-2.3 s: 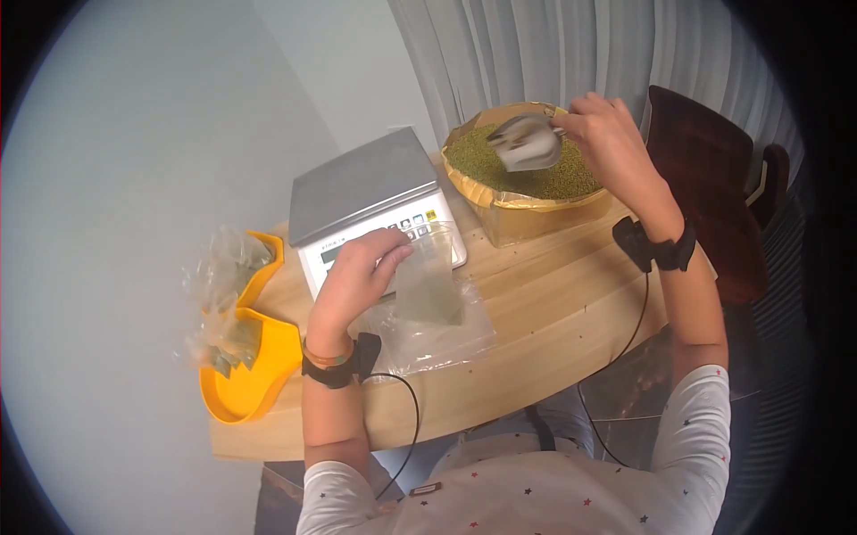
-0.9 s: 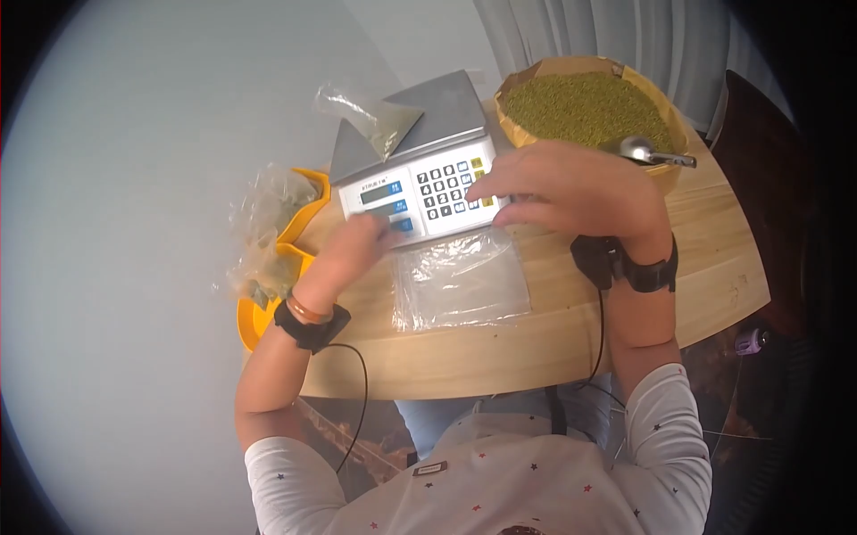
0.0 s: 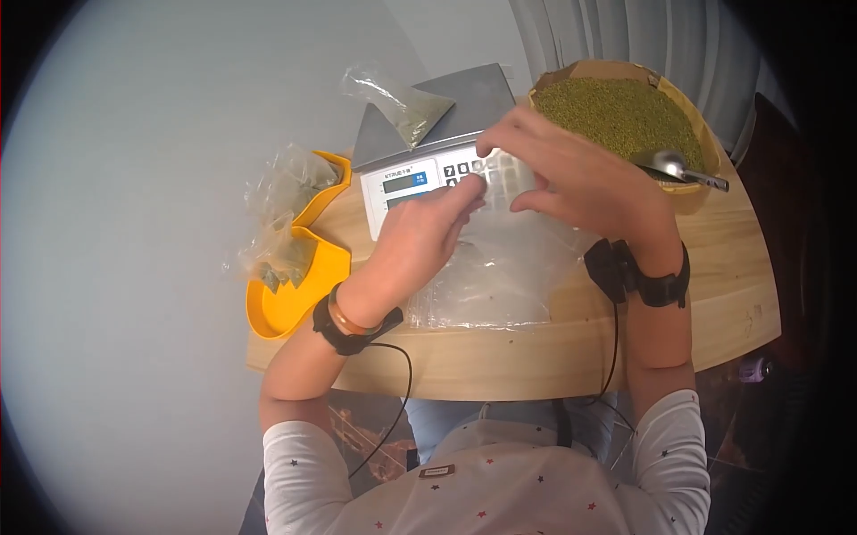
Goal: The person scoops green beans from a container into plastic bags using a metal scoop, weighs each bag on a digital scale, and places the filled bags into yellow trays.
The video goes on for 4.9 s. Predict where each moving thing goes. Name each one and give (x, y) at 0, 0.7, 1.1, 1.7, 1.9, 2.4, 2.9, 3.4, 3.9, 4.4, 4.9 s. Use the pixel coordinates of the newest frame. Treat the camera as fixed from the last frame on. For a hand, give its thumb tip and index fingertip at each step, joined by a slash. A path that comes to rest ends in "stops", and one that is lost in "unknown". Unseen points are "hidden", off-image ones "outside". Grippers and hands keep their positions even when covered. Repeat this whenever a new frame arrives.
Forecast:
metal scoop: (674, 166) (674, 166) (674, 166) (674, 166) (674, 166) (674, 166) (674, 166) (674, 166) (675, 164) (682, 143) (647, 135)
clear plastic bag of green beans: (404, 110) (406, 105) (392, 113) (284, 246) (293, 258) stops
clear plastic zip bag: (506, 227) (527, 209) (527, 212) (522, 229) (521, 234) (522, 227) (490, 210) (576, 186) (521, 212) (490, 247) (489, 253)
left hand: (470, 213)/(476, 196) (398, 91)/(385, 109) (377, 92)/(386, 107) (277, 227)/(284, 241) (280, 245)/(288, 255) (288, 253)/(267, 243) (421, 187)/(415, 151) (526, 182)/(524, 174) (465, 187)/(461, 179) (468, 208)/(463, 202) (476, 217)/(471, 211)
right hand: (523, 207)/(504, 176) (585, 166)/(597, 150) (587, 164)/(598, 147) (579, 180)/(588, 163) (574, 182)/(583, 166) (570, 181)/(576, 172) (548, 179)/(555, 175) (599, 153)/(598, 151) (685, 176)/(676, 148) (725, 162)/(719, 154) (672, 153)/(669, 146)

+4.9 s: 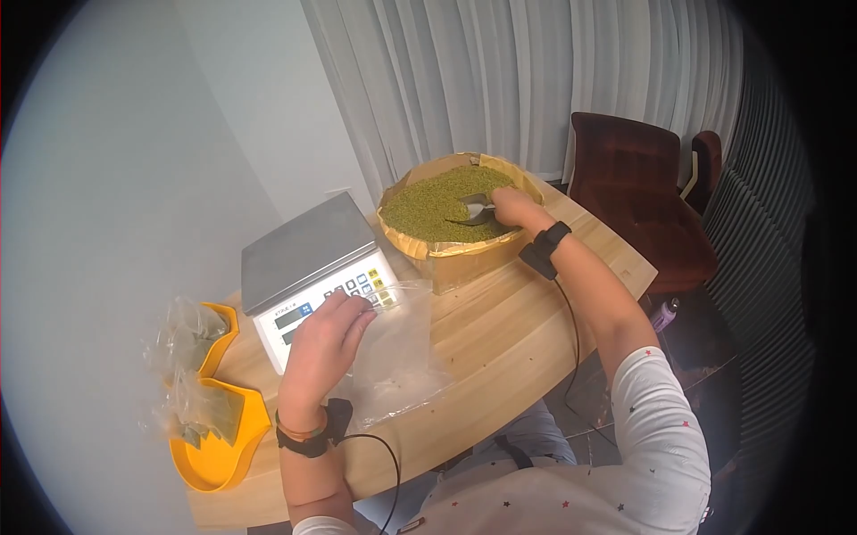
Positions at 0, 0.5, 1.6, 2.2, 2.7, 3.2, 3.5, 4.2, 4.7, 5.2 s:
metal scoop: (478, 207) (477, 189) (401, 261) (474, 202) (463, 208) (461, 197) (431, 218) (420, 214) (451, 211) (452, 200)
right hand: (502, 211)/(498, 207) (505, 202)/(506, 198) (441, 232)/(425, 225) (505, 197)/(495, 192) (493, 212)/(485, 206) (493, 206)/(492, 205) (468, 215)/(463, 210) (460, 204)/(447, 193) (485, 209)/(469, 201) (480, 214)/(474, 207)

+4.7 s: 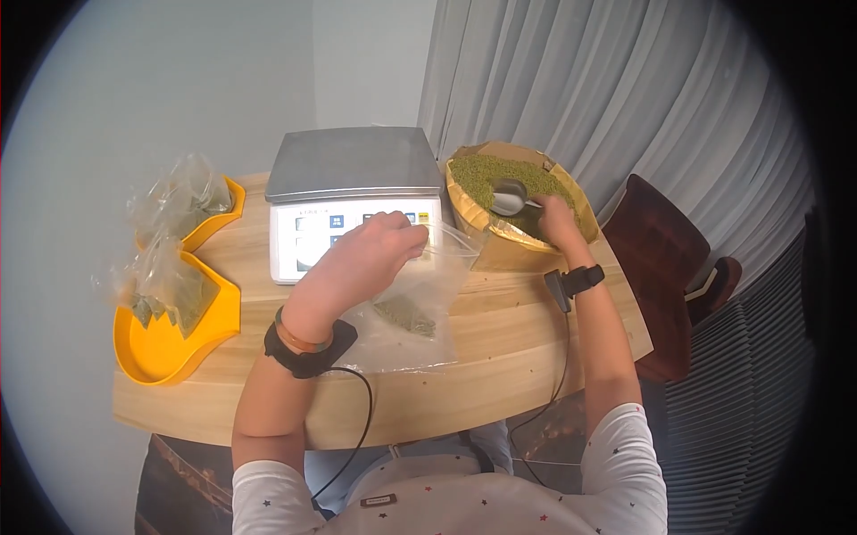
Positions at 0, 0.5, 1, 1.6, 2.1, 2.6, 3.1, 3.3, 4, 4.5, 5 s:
metal scoop: (510, 199) (517, 190) (516, 184) (465, 224) (533, 177) (498, 202) (524, 193) (526, 188) (462, 225) (527, 177) (498, 202)
right hand: (546, 214)/(534, 199) (540, 216)/(536, 207) (556, 207)/(551, 197) (527, 220)/(515, 204) (568, 196)/(563, 182) (534, 219)/(523, 208) (554, 217)/(551, 207) (560, 213)/(555, 203) (524, 223)/(513, 208) (564, 193)/(559, 178) (531, 215)/(522, 203)

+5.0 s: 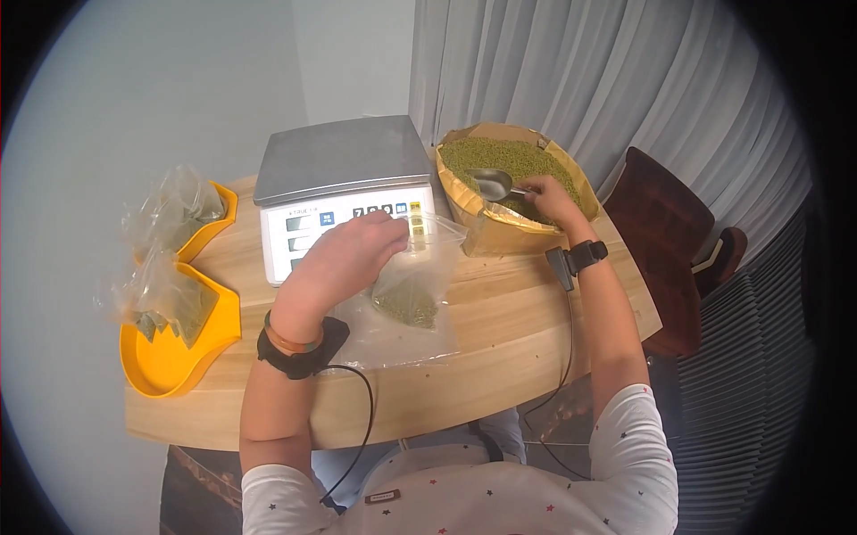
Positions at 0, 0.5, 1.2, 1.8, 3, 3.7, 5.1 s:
metal scoop: (493, 185) (516, 172) (461, 204) (537, 164) (599, 221) stops
clear plastic zip bag: (414, 277) (415, 276) (414, 285) (428, 276) (340, 144) (340, 144) (326, 146)
clear plastic zip bag: hidden hidden hidden hidden (441, 330) (408, 322) (466, 259)
left hand: (401, 245)/(396, 240) (402, 244)/(397, 241) (402, 251)/(399, 245) (410, 238)/(405, 231) (289, 127)/(283, 107) (345, 324)/(328, 323) (319, 122)/(312, 137)
right hand: (528, 196)/(517, 184) (550, 195)/(545, 184) (522, 194)/(505, 180) (582, 172)/(570, 156) (526, 263)/(506, 231) (480, 267)/(460, 240) (509, 230)/(520, 216)

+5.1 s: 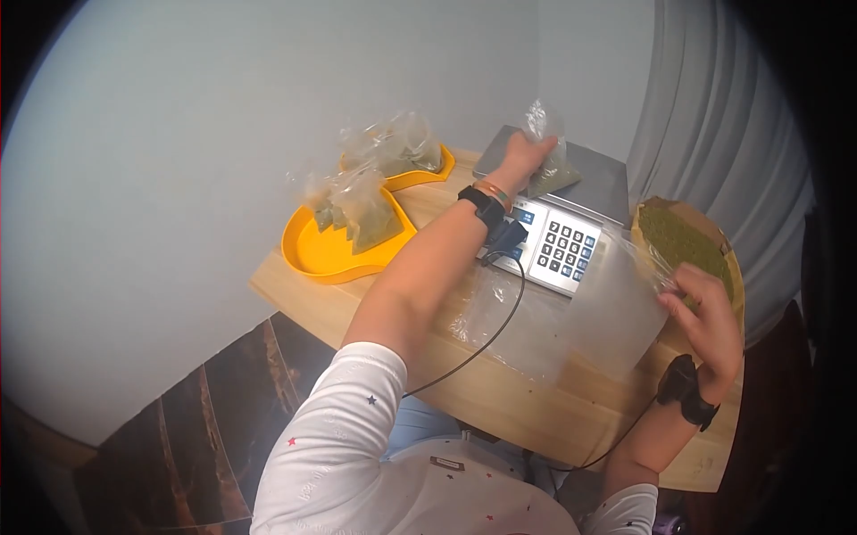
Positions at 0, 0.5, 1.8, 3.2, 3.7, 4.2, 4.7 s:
metal scoop: (731, 337) (731, 337) (731, 337) (714, 317) (720, 306) (702, 295) (706, 280)
clear plastic zip bag: (550, 156) (447, 171) (390, 227) stops
clear plastic zip bag: (620, 305) (609, 311) (628, 309) (658, 323) (684, 350) (660, 344) (625, 324)
left hand: (551, 133)/(540, 144) (451, 144)/(452, 157) (614, 260)/(630, 237) (592, 267)/(593, 262) (606, 279)/(609, 275) (603, 287)/(603, 280) (611, 294)/(610, 284)
right hand: (663, 301)/(675, 294) (656, 304)/(670, 296) (653, 301)/(664, 294) (724, 325)/(723, 322) (734, 320)/(735, 315) (710, 316)/(711, 316) (719, 310)/(717, 312)

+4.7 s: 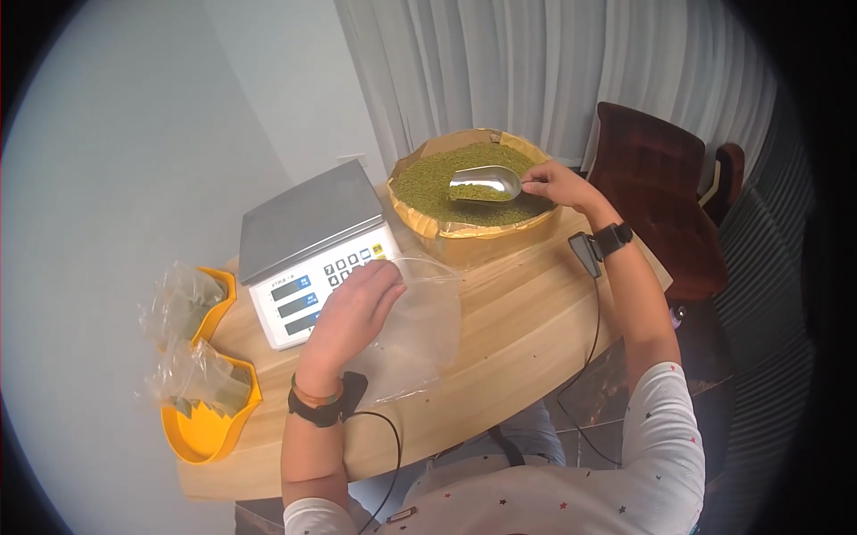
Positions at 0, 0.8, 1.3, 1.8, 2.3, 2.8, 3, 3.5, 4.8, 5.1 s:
metal scoop: (486, 185) (426, 246) (471, 168) (449, 198) (473, 183) (431, 223) (413, 250) (448, 183) (468, 179) (458, 189)
clear plastic zip bag: (408, 318) (399, 331) (389, 325) (390, 324) (390, 324) (392, 327) (391, 333) (391, 324) stops
left hand: (399, 289)/(392, 281) (399, 287)/(389, 281) (378, 284)/(368, 286) (377, 289)/(372, 286) (378, 290)/(373, 285) (377, 290)/(373, 285) (378, 290)/(374, 284) (375, 290)/(369, 287) (379, 293)/(375, 286) (379, 295)/(376, 286)
right hand: (522, 190)/(522, 192) (471, 221)/(463, 209) (515, 164)/(503, 159) (485, 200)/(473, 194) (511, 189)/(507, 185) (484, 208)/(473, 201) (471, 222)/(456, 212) (501, 176)/(488, 167) (507, 192)/(503, 185) (504, 191)/(496, 183)

